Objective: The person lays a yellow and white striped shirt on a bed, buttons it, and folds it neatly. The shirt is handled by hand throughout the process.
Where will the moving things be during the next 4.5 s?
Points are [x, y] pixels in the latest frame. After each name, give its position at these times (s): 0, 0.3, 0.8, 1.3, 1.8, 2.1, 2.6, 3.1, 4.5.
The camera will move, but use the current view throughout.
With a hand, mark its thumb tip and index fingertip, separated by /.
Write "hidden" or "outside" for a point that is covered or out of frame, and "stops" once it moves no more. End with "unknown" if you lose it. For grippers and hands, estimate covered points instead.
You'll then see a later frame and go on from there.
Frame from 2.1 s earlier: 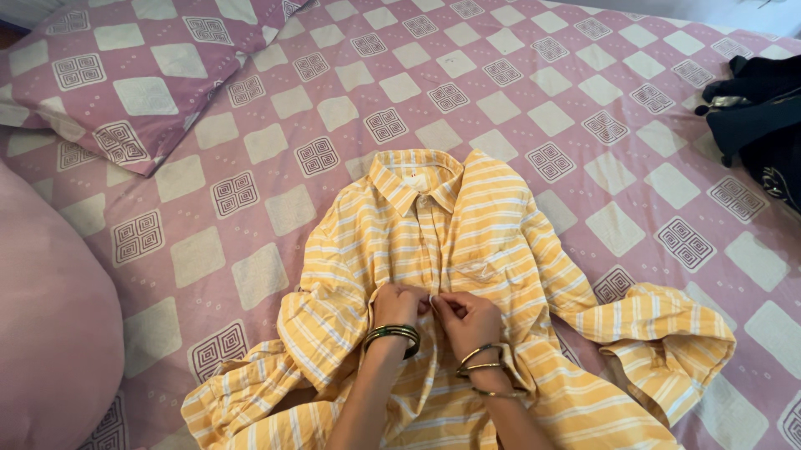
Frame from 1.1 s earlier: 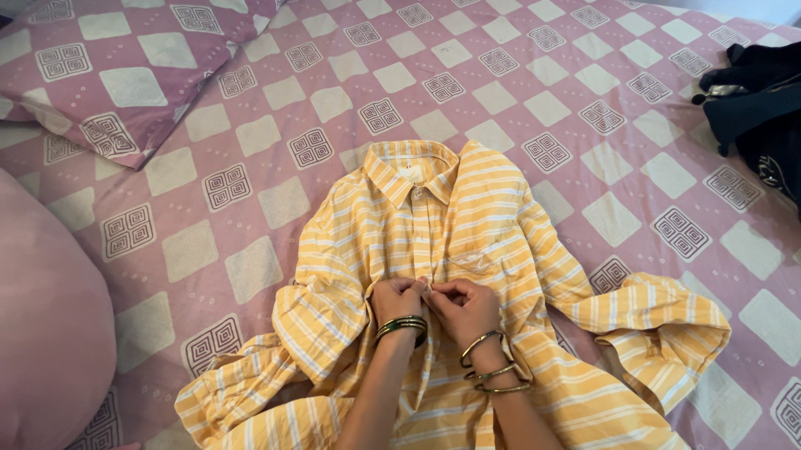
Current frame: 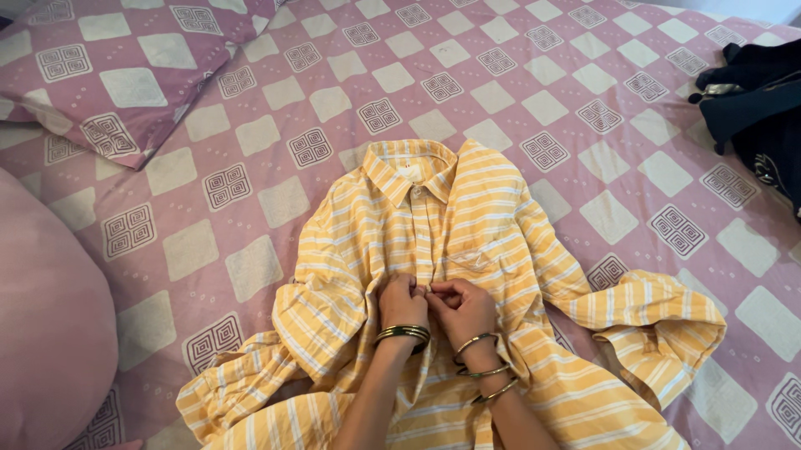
yellow and white striped shirt: [432, 331] [434, 331] [439, 313] [422, 267] [449, 199] [451, 220] [452, 221] [460, 223] [457, 229]
left hand: [417, 287]/[414, 286] [421, 290]/[420, 289] [378, 259]/[378, 243] [316, 204]/[278, 132] [405, 230]/[367, 198] [377, 275]/[376, 253] [395, 264]/[385, 236] [377, 215]/[378, 233] [400, 279]/[403, 274]
right hand: [428, 296]/[434, 290] [435, 291]/[435, 288] [490, 251]/[498, 233] [533, 208]/[541, 223] [470, 272]/[472, 247] [492, 301]/[477, 265] [525, 279]/[546, 257] [555, 254]/[538, 258] [614, 226]/[622, 217]

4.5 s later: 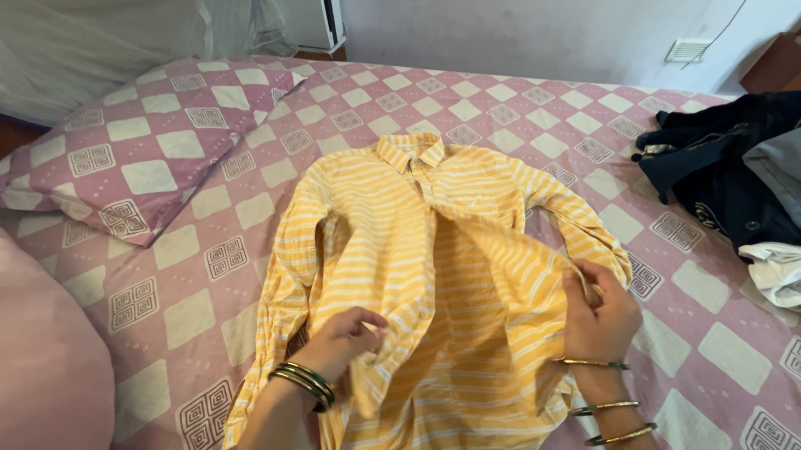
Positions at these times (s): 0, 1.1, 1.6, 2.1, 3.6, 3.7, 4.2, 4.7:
yellow and white striped shirt: [432, 285] [433, 278] [434, 267] [430, 262] [432, 267] stops
left hand: [383, 334]/[386, 330] [429, 350]/[423, 347] [438, 334]/[431, 336] [435, 310]/[429, 295] [432, 304]/[430, 306] stops
right hand: [561, 275]/[568, 267] [468, 325]/[477, 348] [442, 294]/[442, 302] [447, 301]/[456, 292] [441, 302]/[445, 308] [439, 303]/[444, 309] [444, 302]/[445, 307] [443, 297]/[444, 307]

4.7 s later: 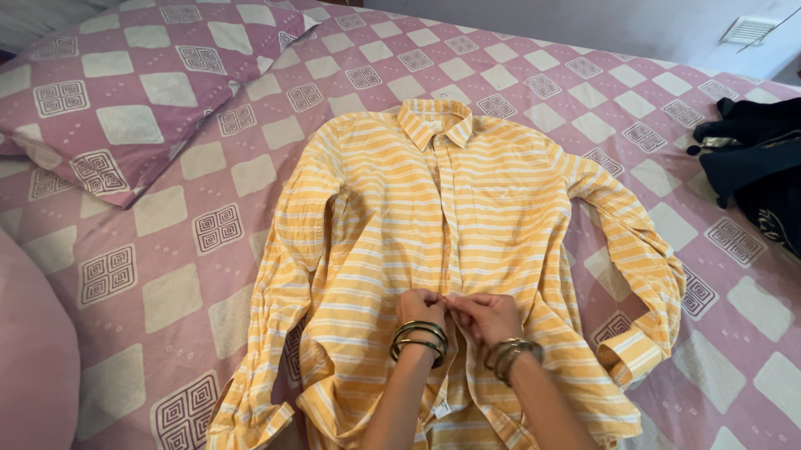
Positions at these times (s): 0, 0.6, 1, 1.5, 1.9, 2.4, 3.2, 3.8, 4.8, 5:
yellow and white striped shirt: [448, 260] [449, 262] [450, 261] [448, 257] [446, 257] [444, 259] [444, 280] [453, 304] [452, 320] [451, 315]
left hand: [444, 298]/[440, 301] [444, 299]/[443, 304] [446, 298]/[446, 300] [444, 288]/[439, 303] [433, 289]/[432, 294] [438, 292]/[433, 294] [453, 367]/[440, 352] outside/[465, 430] [278, 422]/[273, 406] outside
right hand: [457, 296]/[456, 306] [458, 302]/[458, 302] [455, 299]/[456, 299] [451, 300]/[453, 298] [450, 304]/[450, 301] [451, 304]/[456, 304] [450, 353]/[453, 315] [514, 412]/[498, 378] [652, 376]/[650, 375] outside

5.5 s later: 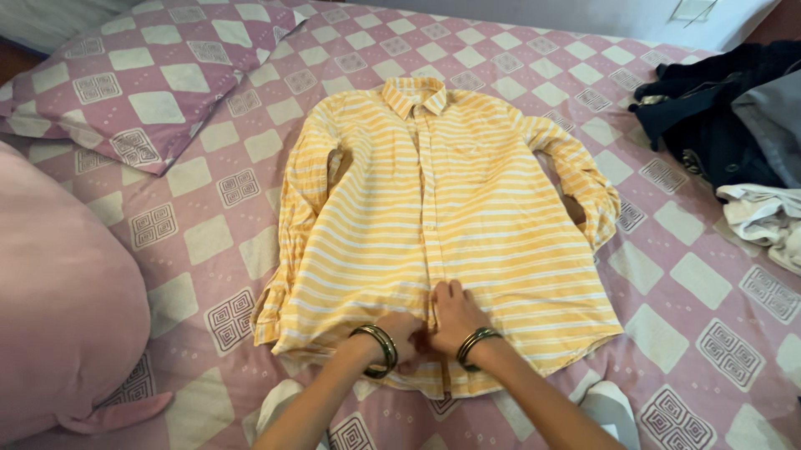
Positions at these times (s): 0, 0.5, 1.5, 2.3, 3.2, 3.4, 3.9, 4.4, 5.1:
left hand: [415, 344]/[419, 336] [428, 333]/[424, 316] [425, 320]/[428, 314] [437, 325]/[430, 309] [426, 327]/[428, 322] [426, 333]/[428, 327] [429, 320]/[426, 328] [427, 320]/[424, 326] [422, 315]/[428, 320]
right hand: [428, 330]/[437, 294] [453, 311]/[454, 308] [436, 326]/[448, 328] [443, 316]/[449, 311] [436, 321]/[447, 325] [432, 325]/[441, 334] [442, 324]/[442, 334] [446, 320]/[444, 324] [435, 324]/[439, 324]

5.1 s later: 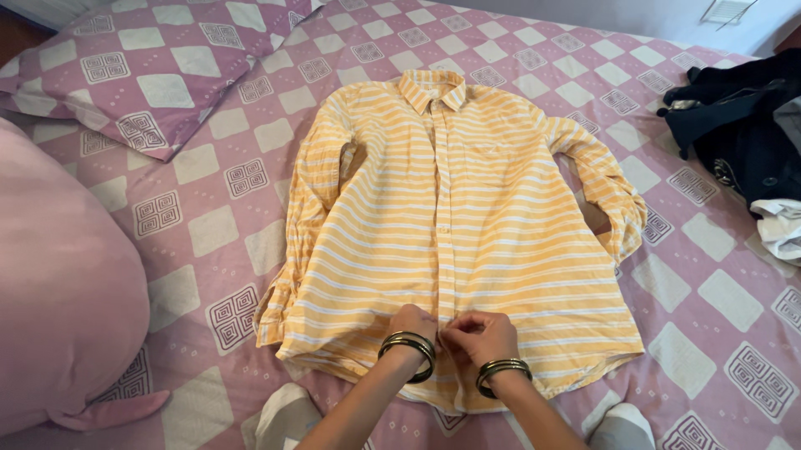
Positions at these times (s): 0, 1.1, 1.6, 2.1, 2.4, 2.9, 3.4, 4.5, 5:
yellow and white striped shirt: [444, 231] [441, 230] [445, 233] [440, 223] [444, 281] [443, 274] [414, 265] [408, 233] [409, 235]
left hand: [432, 320]/[437, 325] [440, 318]/[437, 327] [388, 288]/[370, 247] [316, 254]/[323, 241] [308, 293]/[303, 289] [323, 235]/[309, 205] [342, 230]/[329, 228] [501, 210]/[485, 171] [503, 204]/[494, 169]
right hand: [446, 331]/[450, 331] [453, 327]/[455, 323] [545, 284]/[584, 252] [585, 266]/[568, 256] [600, 310]/[583, 307] [574, 228]/[574, 205] [650, 243]/[652, 249] [499, 172]/[518, 162] [514, 151]/[523, 154]

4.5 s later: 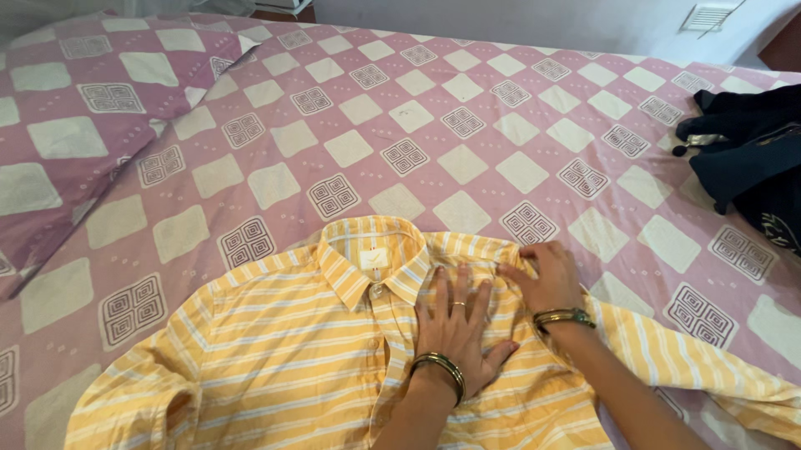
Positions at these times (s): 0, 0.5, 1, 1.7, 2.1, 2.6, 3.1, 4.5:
yellow and white striped shirt: [382, 381] [385, 379] [382, 376] [392, 368] [379, 323] [349, 209] hidden [455, 226]
left hand: [513, 343]/[483, 278] [517, 338]/[496, 277] [436, 347]/[421, 298] [254, 290]/[232, 275] [174, 220]/[150, 204] unknown
right hand: [501, 264]/[525, 248] [518, 230]/[529, 232] [480, 257]/[507, 221] [497, 250]/[520, 222] [539, 208]/[560, 177] unknown

